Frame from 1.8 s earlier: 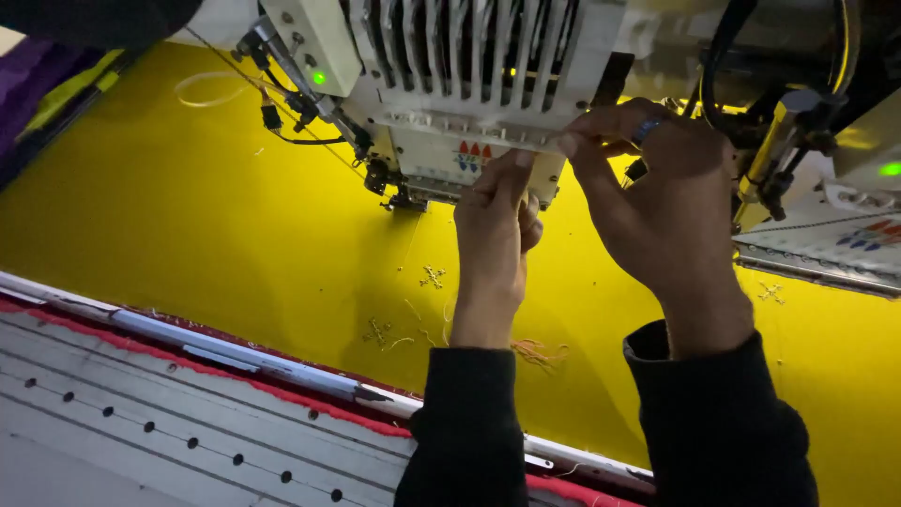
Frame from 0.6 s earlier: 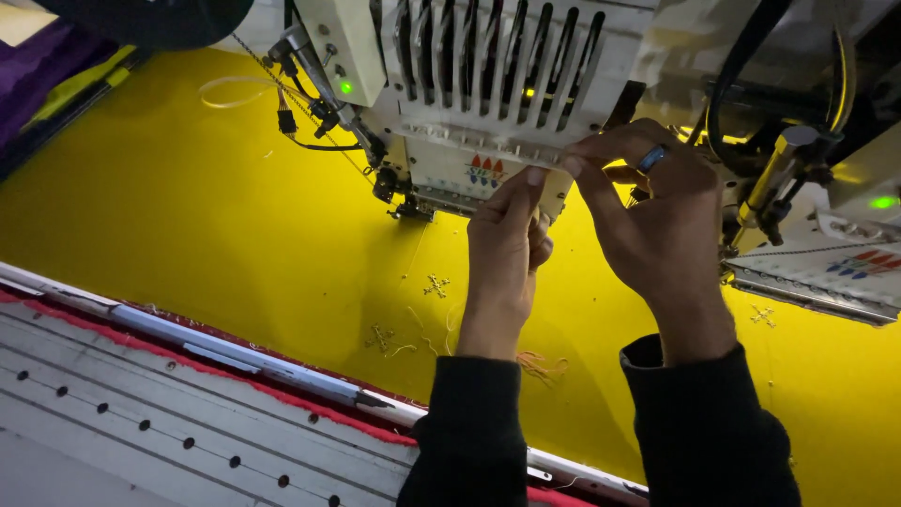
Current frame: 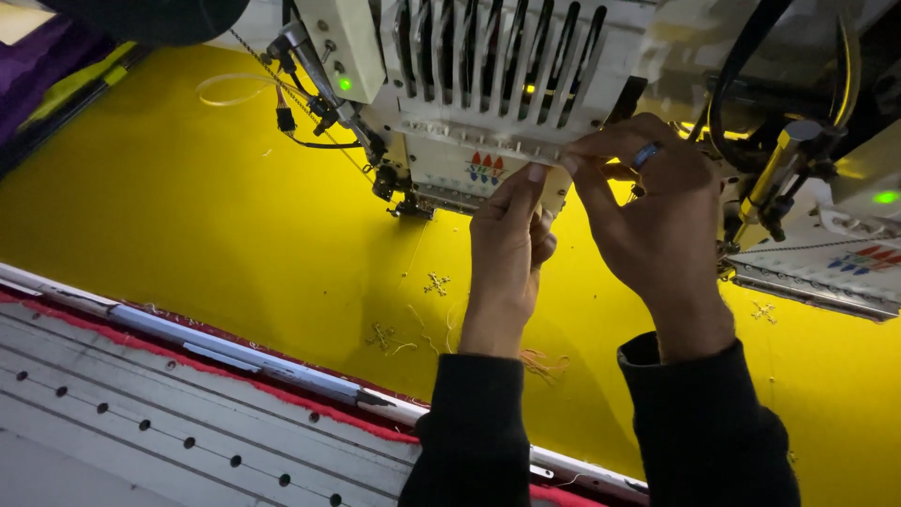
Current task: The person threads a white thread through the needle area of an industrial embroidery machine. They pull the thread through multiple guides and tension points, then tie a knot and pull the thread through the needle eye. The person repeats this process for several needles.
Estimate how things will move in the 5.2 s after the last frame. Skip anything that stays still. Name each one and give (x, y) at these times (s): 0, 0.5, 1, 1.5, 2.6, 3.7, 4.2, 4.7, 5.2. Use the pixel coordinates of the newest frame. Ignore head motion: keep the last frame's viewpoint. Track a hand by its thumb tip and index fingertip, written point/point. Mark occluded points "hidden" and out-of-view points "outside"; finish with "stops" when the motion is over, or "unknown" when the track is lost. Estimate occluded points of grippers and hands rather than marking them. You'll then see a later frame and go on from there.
thin white thread: (550, 165) (556, 184) (529, 227) (527, 259) (542, 234) (545, 222) stops
left hand: (533, 173)/(544, 171) (547, 203)/(552, 206) (529, 235)/(540, 234) (522, 250)/(531, 280) (523, 238)/(533, 248) (523, 228)/(541, 234) (524, 224)/(537, 232) stops
right hand: (569, 155)/(574, 150) (573, 157)/(582, 152) (550, 220)/(538, 207) (538, 271)/(545, 274) (564, 216)/(561, 204) (560, 204)/(555, 196) (558, 201)/(549, 197) (567, 199)/(553, 185) (563, 208)/(553, 197)

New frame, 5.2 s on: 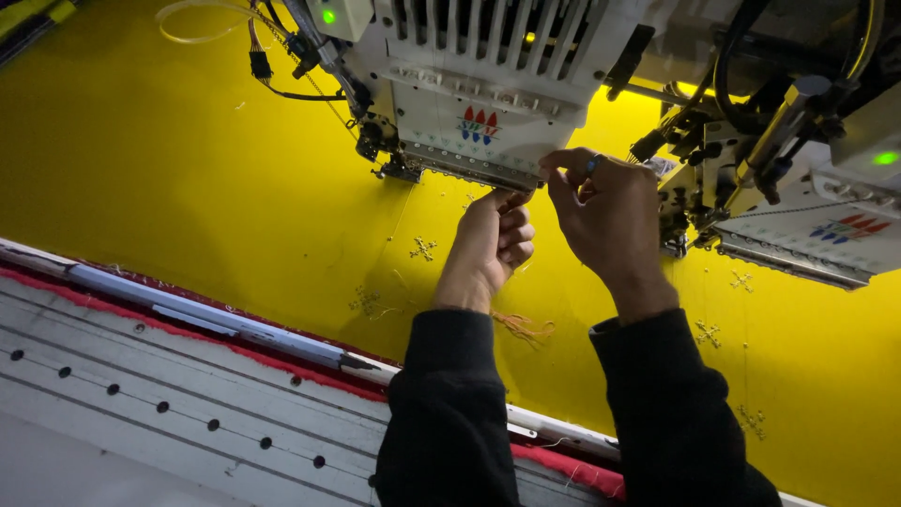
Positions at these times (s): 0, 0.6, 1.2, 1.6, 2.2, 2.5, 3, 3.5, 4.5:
thin white thread: (536, 183) (532, 189) (520, 232) (511, 223) (510, 211) (511, 210) (512, 209) (513, 215) (515, 216)
left hand: (513, 185)/(525, 195) (512, 196)/(523, 198) (503, 218)/(494, 230) (490, 200)/(489, 205) (500, 205)/(502, 202) (503, 206)/(503, 202) (505, 208)/(507, 201) (504, 208)/(510, 193) (508, 212)/(508, 210)
right hand: (557, 170)/(547, 158) (549, 176)/(538, 171) (520, 240)/(524, 242) (511, 227)/(515, 230) (512, 216)/(516, 223) (514, 214)/(517, 219) (516, 214)/(517, 215) (522, 219)/(520, 221) (516, 223)/(514, 223)

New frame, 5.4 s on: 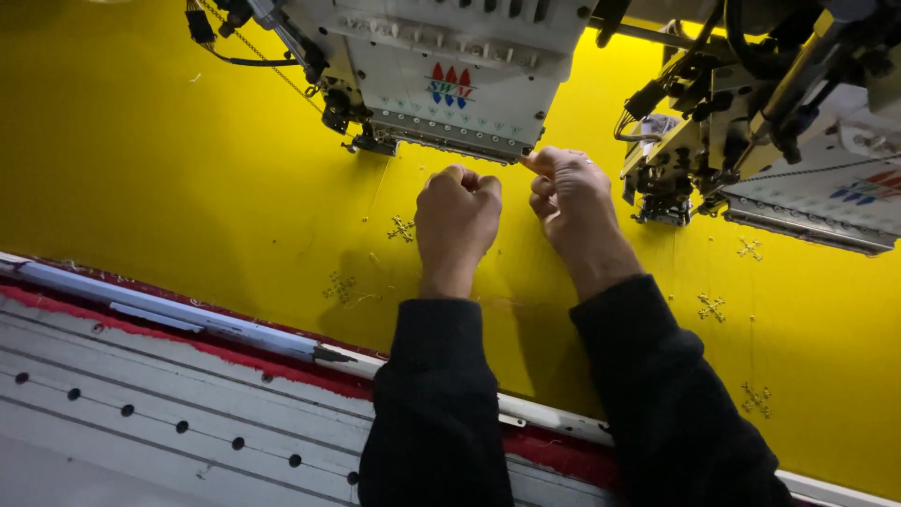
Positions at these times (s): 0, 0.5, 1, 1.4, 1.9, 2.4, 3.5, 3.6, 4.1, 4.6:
thin white thread: (510, 172) (504, 232) (497, 211) (481, 210) (484, 205) (491, 203) (495, 178) stops
left hand: (488, 182)/(482, 184) (490, 198)/(489, 200) (476, 193)/(481, 201) (476, 198)/(471, 231) (474, 199)/(463, 237) (482, 194)/(483, 210) (488, 170)/(486, 167) stops
right hand: (527, 155)/(547, 152) (516, 239)/(494, 242) (511, 193)/(502, 186) (482, 220)/(485, 211) (486, 212)/(483, 203) (490, 213)/(487, 204) (500, 185)/(495, 193) stops

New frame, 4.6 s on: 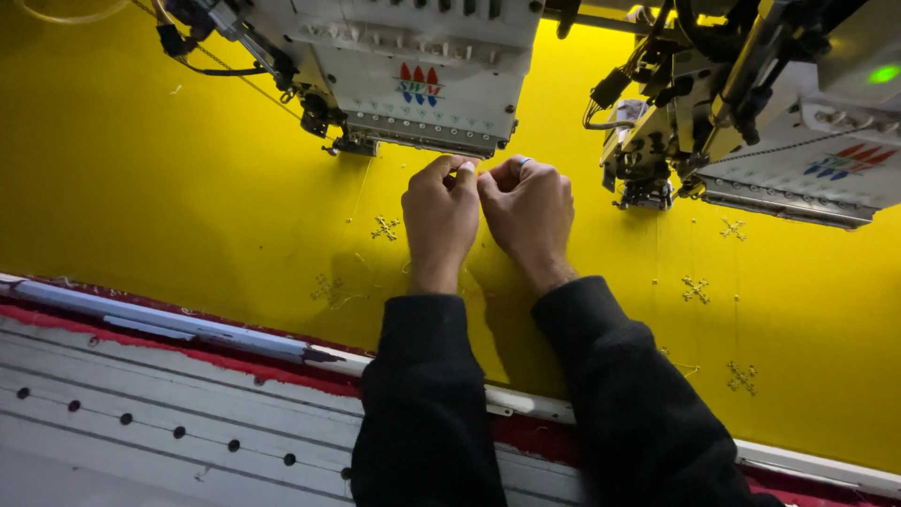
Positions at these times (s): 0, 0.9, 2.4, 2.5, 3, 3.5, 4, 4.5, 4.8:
thin white thread: (477, 170) (478, 172) (476, 173) (477, 172) (474, 171) (475, 171) (475, 171) (483, 187) (467, 194)
left hand: (468, 165)/(471, 159) (470, 166)/(471, 160) (468, 168)/(471, 161) (468, 166)/(470, 161) (466, 167)/(471, 160) (465, 168)/(470, 159) (463, 168)/(467, 160) (489, 166)/(492, 162) (459, 182)/(469, 174)
right hand: (486, 176)/(482, 183) (488, 176)/(482, 184) (485, 177)/(479, 181) (485, 177)/(479, 181) (485, 176)/(477, 185) (483, 177)/(476, 188) (487, 176)/(477, 185) (459, 227)/(464, 232) (473, 205)/(462, 192)

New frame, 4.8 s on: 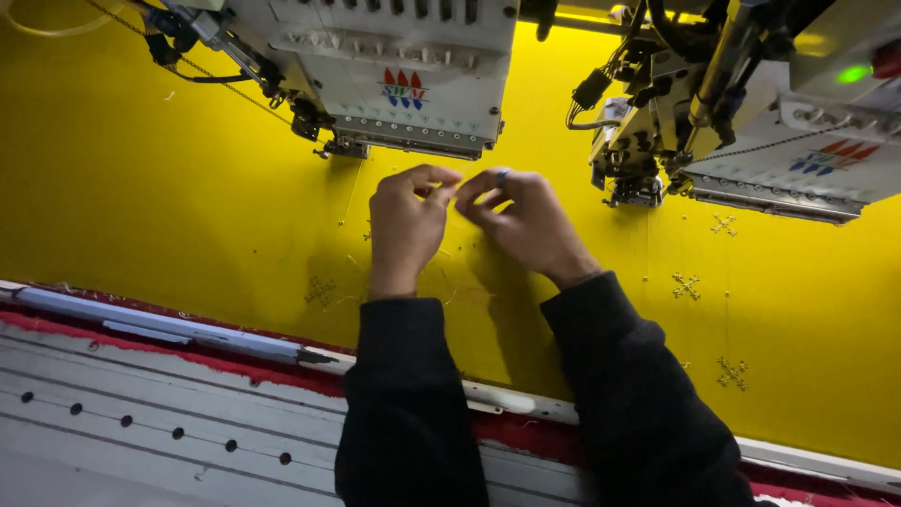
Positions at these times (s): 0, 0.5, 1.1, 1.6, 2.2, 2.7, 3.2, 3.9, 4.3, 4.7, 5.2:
thin white thread: (456, 193) (470, 177) (459, 219) (461, 199) (473, 170) (477, 167) (475, 167) (475, 168) (472, 171) stops
left hand: (449, 181)/(458, 173) (464, 180)/(471, 180) (449, 202)/(434, 239) (456, 190)/(455, 194) (461, 158)/(463, 158) (466, 154)/(465, 153) (462, 154)/(465, 150) (463, 156)/(464, 150) (462, 164)/(463, 153) (461, 166)/(468, 153) (467, 164)/(470, 159)
right hand: (462, 204)/(451, 192) (483, 176)/(471, 172) (468, 212)/(456, 189) (463, 207)/(463, 200) (482, 177)/(476, 187) (479, 174)/(476, 178) (476, 169)/(471, 177) (477, 173)/(472, 178) (477, 176)/(475, 178) (477, 179)/(476, 180) (466, 183)/(469, 189)

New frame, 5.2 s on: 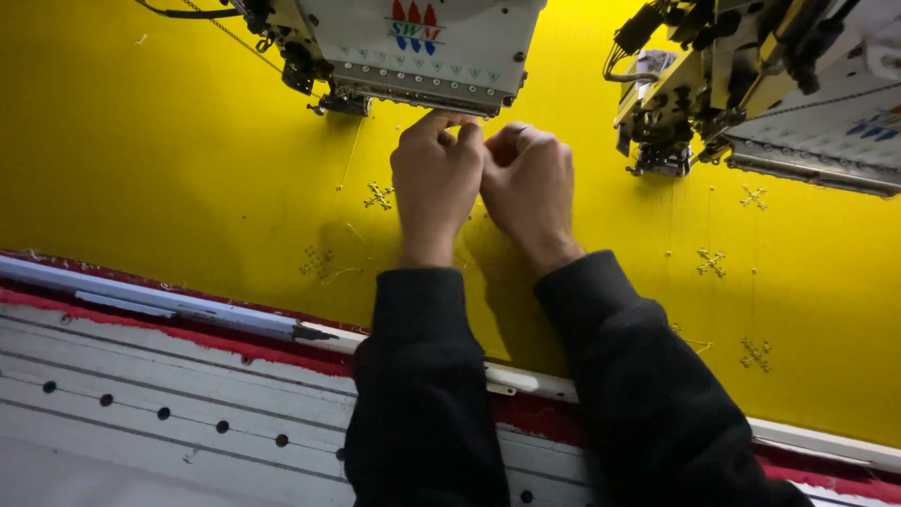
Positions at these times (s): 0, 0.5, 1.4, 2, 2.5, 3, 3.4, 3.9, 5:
thin white thread: (483, 142) (471, 151) (482, 169) (460, 163) (457, 167) (458, 169) (470, 155) (433, 178) (473, 147)
left hand: (476, 128)/(478, 123) (461, 158)/(469, 173) (491, 134)/(471, 174) (455, 155)/(451, 193) (444, 155)/(445, 193) (446, 159)/(449, 188) (460, 157)/(455, 201) (290, 128)/(310, 160) (461, 146)/(481, 133)
right hand: (473, 149)/(477, 156) (480, 154)/(476, 146) (485, 155)/(466, 163) (471, 174)/(455, 146) (466, 185)/(461, 174) (469, 171)/(457, 180) (480, 143)/(480, 135) (438, 187)/(420, 164) (476, 160)/(468, 151)

